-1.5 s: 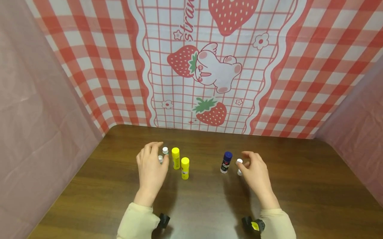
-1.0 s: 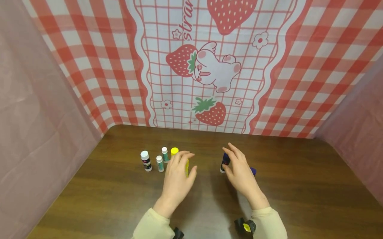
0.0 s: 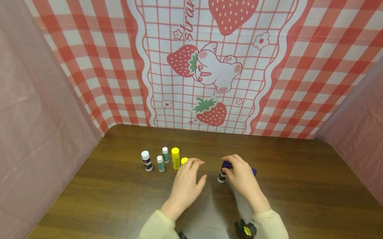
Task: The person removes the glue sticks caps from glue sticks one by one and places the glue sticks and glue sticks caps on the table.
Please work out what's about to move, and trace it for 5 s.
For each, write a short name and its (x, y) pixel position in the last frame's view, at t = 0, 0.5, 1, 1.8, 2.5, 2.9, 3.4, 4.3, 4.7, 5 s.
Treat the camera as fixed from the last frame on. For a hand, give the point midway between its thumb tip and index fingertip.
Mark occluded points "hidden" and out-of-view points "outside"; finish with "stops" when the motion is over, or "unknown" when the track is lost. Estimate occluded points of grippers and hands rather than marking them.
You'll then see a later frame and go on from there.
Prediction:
dark blue glue stick: (223, 175) (213, 175) (206, 175) (204, 172) (205, 173) (204, 172) (202, 169) (191, 163) (184, 158) (179, 155)
dark blue cap: (227, 165) (222, 166) (217, 168) (215, 168) (216, 169) (229, 162) (226, 164) (231, 163) (236, 162) (238, 162)
left hand: (209, 168) (211, 169) (214, 171) (213, 170) (212, 171) (207, 171) (206, 168) (198, 160) (191, 157) (186, 154)
right hand: (225, 163) (221, 165) (218, 167) (216, 167) (217, 168) (230, 162) (227, 164) (232, 160) (236, 159) (239, 158)

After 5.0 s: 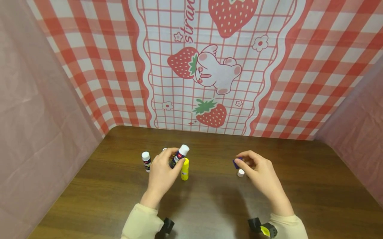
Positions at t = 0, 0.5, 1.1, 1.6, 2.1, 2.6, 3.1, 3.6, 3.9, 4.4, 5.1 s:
dark blue glue stick: (179, 156) (171, 153) (154, 147) (147, 149) (142, 151) (137, 152) (138, 157) (137, 161) (137, 163) (134, 164) (137, 161)
dark blue cap: (238, 163) (243, 160) (253, 160) (259, 162) (264, 164) (266, 168) (267, 173) (265, 175) (264, 175) (265, 176) (262, 174)
left hand: (186, 155) (177, 151) (161, 146) (153, 147) (147, 149) (143, 150) (142, 154) (141, 157) (140, 159) (138, 160) (140, 157)
right hand: (239, 159) (244, 158) (254, 157) (259, 158) (265, 160) (266, 166) (268, 169) (266, 174) (265, 174) (265, 175) (263, 172)

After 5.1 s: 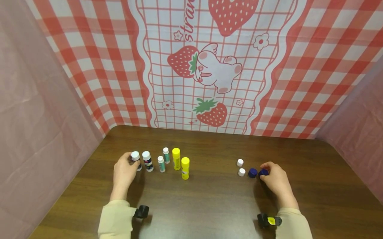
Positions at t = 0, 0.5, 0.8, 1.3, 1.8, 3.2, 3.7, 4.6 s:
yellow cap: (186, 161) (186, 161) (186, 161) (186, 161) (186, 161) (186, 161) (186, 161) (194, 168)
left hand: (140, 157) (140, 155) (140, 155) (141, 155) (139, 153) (188, 158) (189, 166) (195, 171)
right hand: (264, 171) (264, 170) (264, 170) (263, 170) (262, 168) (210, 156) (194, 161) (194, 168)

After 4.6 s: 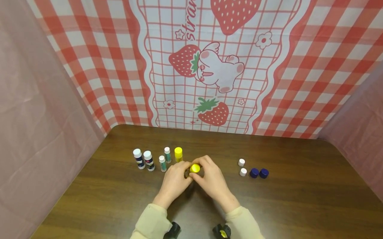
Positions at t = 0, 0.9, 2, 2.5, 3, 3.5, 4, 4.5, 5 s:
yellow cap: (195, 168) (205, 166) (205, 167) (205, 167) (206, 167) (206, 169) (211, 165) (211, 164) (220, 160)
right hand: (195, 168) (206, 166) (206, 168) (206, 168) (206, 169) (207, 170) (211, 166) (212, 165) (221, 160)

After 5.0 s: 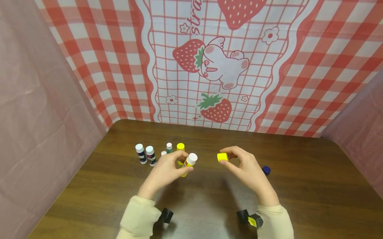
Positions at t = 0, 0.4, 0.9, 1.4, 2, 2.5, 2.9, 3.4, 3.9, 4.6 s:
yellow glue stick: (189, 164) (179, 159) (166, 153) (153, 152) (141, 159) (138, 161) stops
yellow cap: (223, 157) (230, 156) (248, 155) (260, 159) (268, 165) (269, 174) (268, 177) stops
left hand: (195, 163) (186, 159) (171, 150) (160, 147) (146, 154) (141, 158) stops
right hand: (224, 157) (232, 155) (249, 154) (261, 158) (269, 164) (272, 174) (271, 178) stops

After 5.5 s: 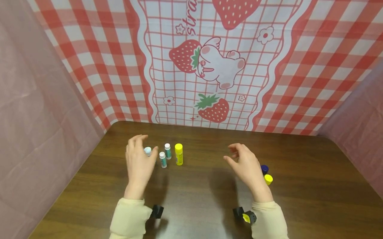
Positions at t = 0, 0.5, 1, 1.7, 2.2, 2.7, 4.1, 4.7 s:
yellow glue stick: (179, 154) (179, 154) (182, 154) (188, 160) (194, 162) (198, 165) stops
left hand: (156, 142) (183, 151) (186, 155) (193, 160) (197, 163) (202, 166) stops
right hand: (230, 152) (200, 151) (189, 149) (190, 157) (196, 159) (203, 162) stops

